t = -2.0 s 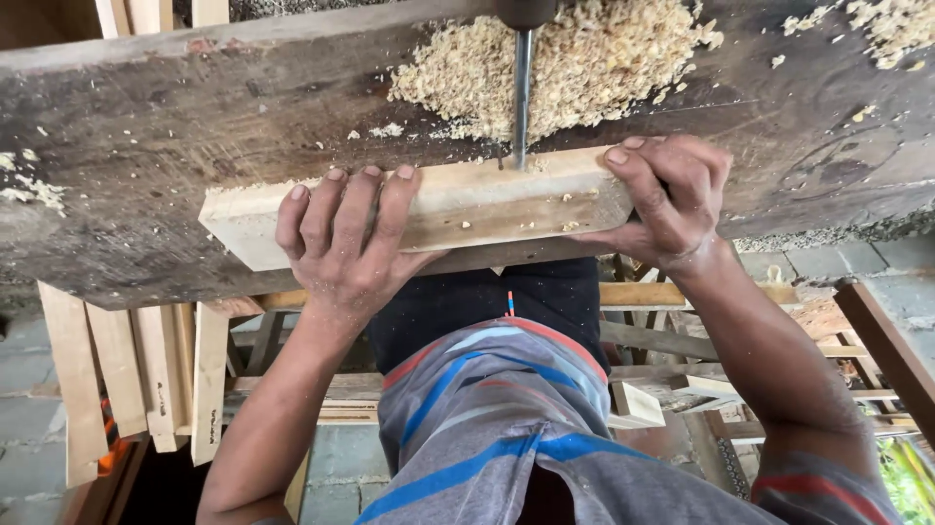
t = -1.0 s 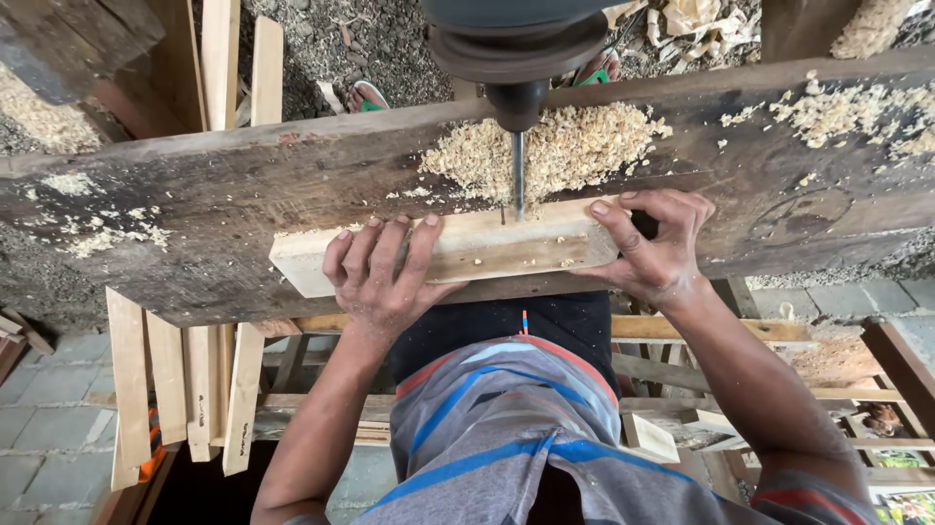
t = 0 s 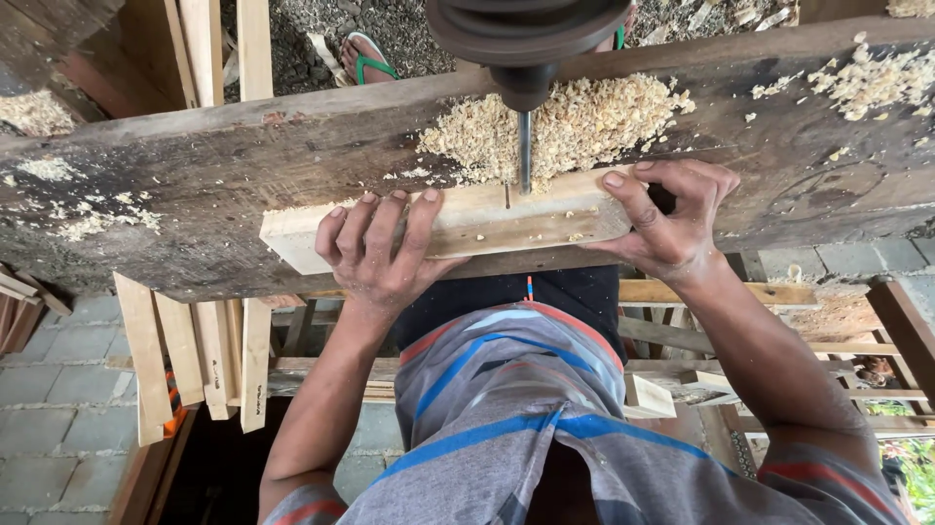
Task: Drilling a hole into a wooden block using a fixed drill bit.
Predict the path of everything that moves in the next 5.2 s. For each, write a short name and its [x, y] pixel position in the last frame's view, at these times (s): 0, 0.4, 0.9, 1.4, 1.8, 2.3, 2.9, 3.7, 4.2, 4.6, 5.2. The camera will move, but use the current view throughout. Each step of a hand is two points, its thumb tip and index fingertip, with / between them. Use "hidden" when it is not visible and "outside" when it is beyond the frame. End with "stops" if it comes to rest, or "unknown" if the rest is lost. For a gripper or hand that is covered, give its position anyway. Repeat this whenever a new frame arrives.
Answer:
pale wooden block: [450, 223] [450, 220] [448, 232] [429, 236] [436, 227] [426, 237] [424, 226] [439, 224] [427, 228] [425, 222] [425, 219]
left hand: [476, 245]/[431, 191] [476, 237]/[428, 188] [477, 256]/[424, 202] [459, 273]/[429, 202] [466, 259]/[424, 193] [456, 278]/[425, 206] [454, 268]/[416, 201] [469, 254]/[424, 196] [461, 264]/[421, 198] [462, 256]/[417, 198] [461, 254]/[416, 193]
right hand: [571, 241]/[603, 177] [570, 236]/[597, 171] [568, 255]/[606, 173] [556, 265]/[604, 199] [564, 249]/[604, 176] [552, 272]/[593, 202] [553, 255]/[595, 185] [556, 249]/[599, 170] [554, 256]/[597, 179] stops

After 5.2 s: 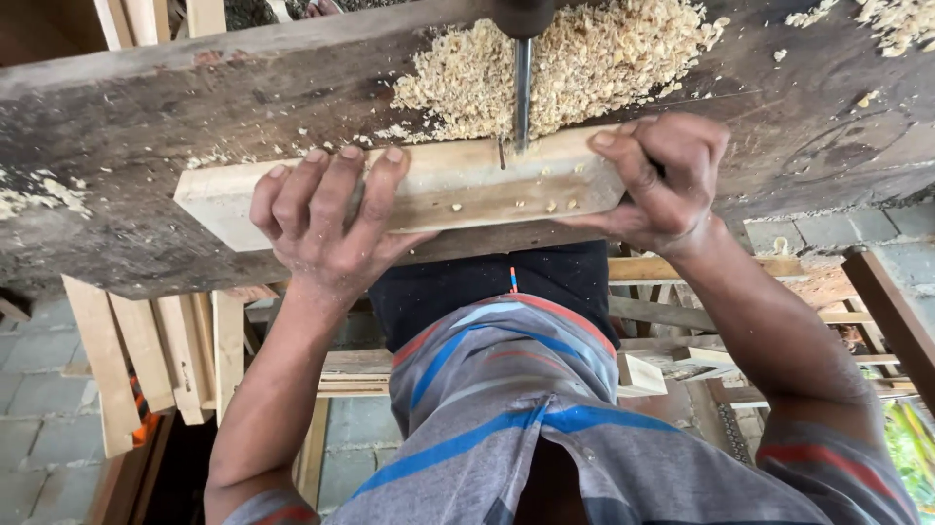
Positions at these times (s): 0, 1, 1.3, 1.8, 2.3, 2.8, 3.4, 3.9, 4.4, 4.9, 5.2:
pale wooden block: [405, 188] [399, 196] [408, 204] [395, 207] [410, 207] [415, 204] [440, 233] [519, 270] [535, 226] [525, 205] [523, 201]
left hand: [450, 229]/[392, 157] [441, 234]/[379, 159] [451, 240]/[394, 166] [447, 251]/[386, 168] [451, 249]/[391, 166] [459, 243]/[404, 162] [480, 252]/[415, 199] [536, 286]/[505, 244] [476, 268]/[420, 211] [467, 247]/[407, 189] [464, 247]/[407, 183]
right hand: [551, 223]/[605, 132] [543, 221]/[590, 130] [572, 223]/[607, 131] [554, 231]/[597, 135] [557, 228]/[603, 134] [569, 229]/[612, 129] [572, 261]/[601, 168] [542, 295]/[535, 257] [590, 258]/[628, 175] [589, 235]/[622, 153] [588, 229]/[624, 145]

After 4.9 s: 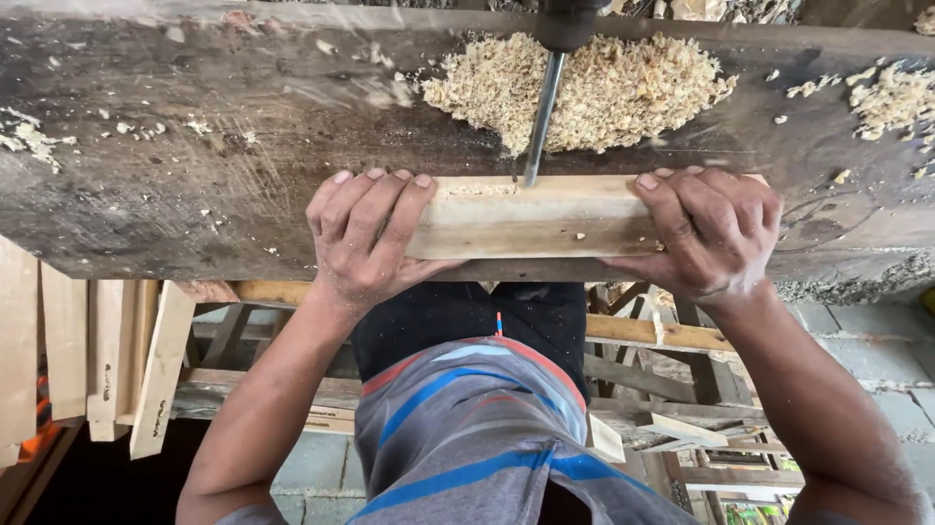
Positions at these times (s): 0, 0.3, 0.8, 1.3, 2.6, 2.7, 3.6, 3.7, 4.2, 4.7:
pale wooden block: [541, 217] [540, 213] [542, 206] [538, 199] [526, 187] [526, 184] [554, 203] [559, 210] [569, 207] [541, 211]
left hand: [474, 253]/[424, 183] [474, 251]/[427, 176] [478, 249]/[430, 171] [476, 238]/[426, 163] [452, 207]/[420, 143] [455, 213]/[423, 146] [486, 243]/[442, 161] [490, 256]/[438, 173] [483, 258]/[438, 188] [470, 256]/[429, 183]
right hand: [598, 258]/[640, 181] [597, 252]/[643, 174] [608, 249]/[650, 172] [590, 243]/[648, 166] [595, 224]/[647, 154] [594, 225]/[650, 156] [607, 256]/[667, 170] [612, 255]/[666, 165] [611, 250]/[659, 167] [596, 259]/[640, 178]

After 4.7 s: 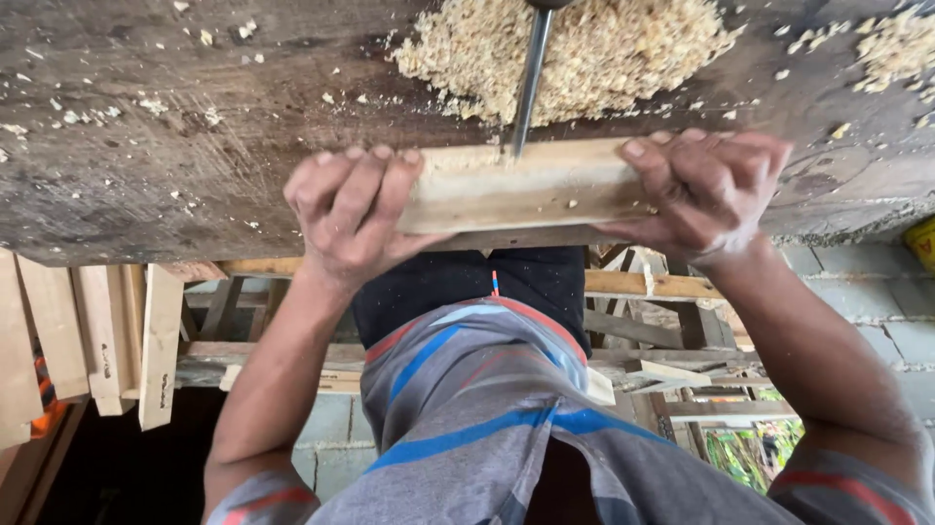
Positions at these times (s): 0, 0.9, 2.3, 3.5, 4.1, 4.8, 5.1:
pale wooden block: [533, 185] [549, 170] [529, 170] [602, 159] [543, 167] [531, 227] [545, 239]
left hand: [461, 236]/[414, 160] [470, 221]/[426, 138] [459, 215]/[412, 133] [474, 169]/[470, 178] [456, 219]/[401, 155] [569, 263]/[597, 224] [484, 239]/[477, 209]
right hand: [590, 232]/[637, 146] [604, 217]/[655, 129] [592, 222]/[641, 132] [645, 210]/[711, 132] [600, 219]/[648, 129] [590, 254]/[644, 188] [600, 278]/[639, 197]

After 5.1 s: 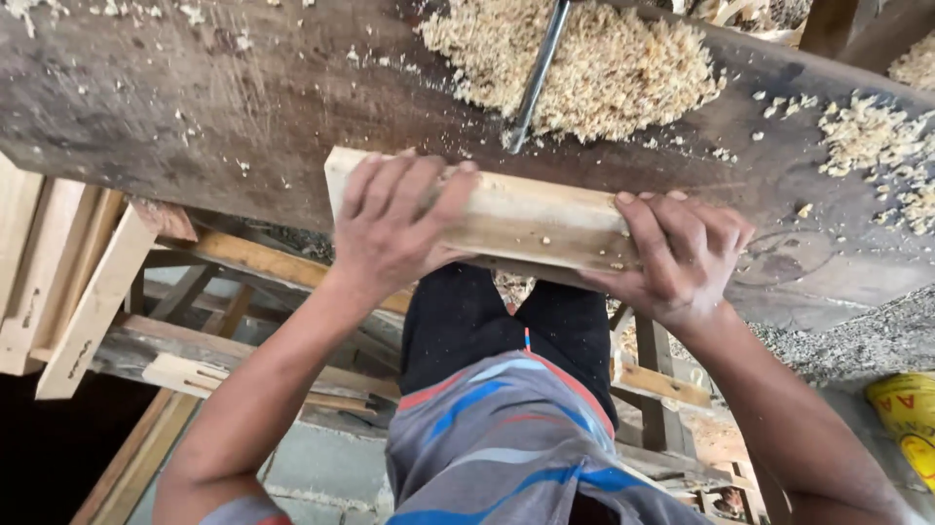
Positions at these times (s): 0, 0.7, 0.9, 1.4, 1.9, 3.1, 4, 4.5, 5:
pale wooden block: [529, 219] [522, 177] [514, 170] [523, 163] [522, 154] [526, 160] [551, 142] [552, 140] [550, 158]
left hand: [469, 205]/[469, 167] [425, 198]/[413, 124] [423, 193]/[408, 112] [435, 183]/[414, 103] [434, 174]/[416, 95] [442, 193]/[410, 111] [455, 172]/[438, 75] [449, 164]/[430, 82] [450, 183]/[422, 95]
right hand: [575, 277]/[626, 198] [581, 239]/[656, 177] [578, 236]/[650, 172] [583, 221]/[654, 159] [587, 215]/[653, 151] [586, 226]/[657, 150] [601, 217]/[680, 150] [608, 204]/[687, 143] [604, 208]/[678, 141]

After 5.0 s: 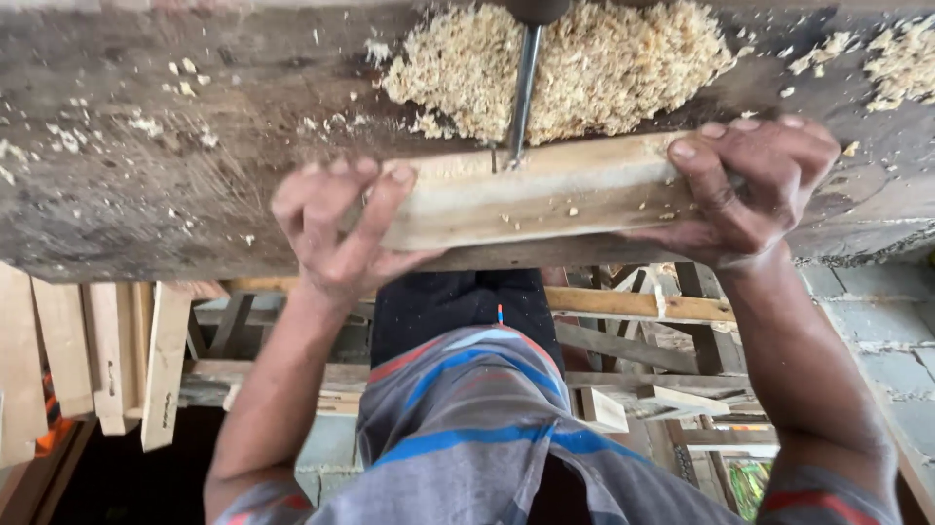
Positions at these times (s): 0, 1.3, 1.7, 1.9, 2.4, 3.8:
pale wooden block: [548, 193] [559, 177] [558, 178] [566, 178] [569, 185] [510, 198]
left hand: [450, 241]/[398, 166] [451, 236]/[403, 157] [461, 228]/[417, 142] [465, 236]/[421, 157] [460, 246]/[422, 170] [451, 242]/[418, 165]
right hand: [616, 223]/[685, 142] [620, 224]/[693, 143] [620, 222]/[700, 138] [638, 221]/[701, 137] [643, 210]/[699, 148] [583, 239]/[651, 162]

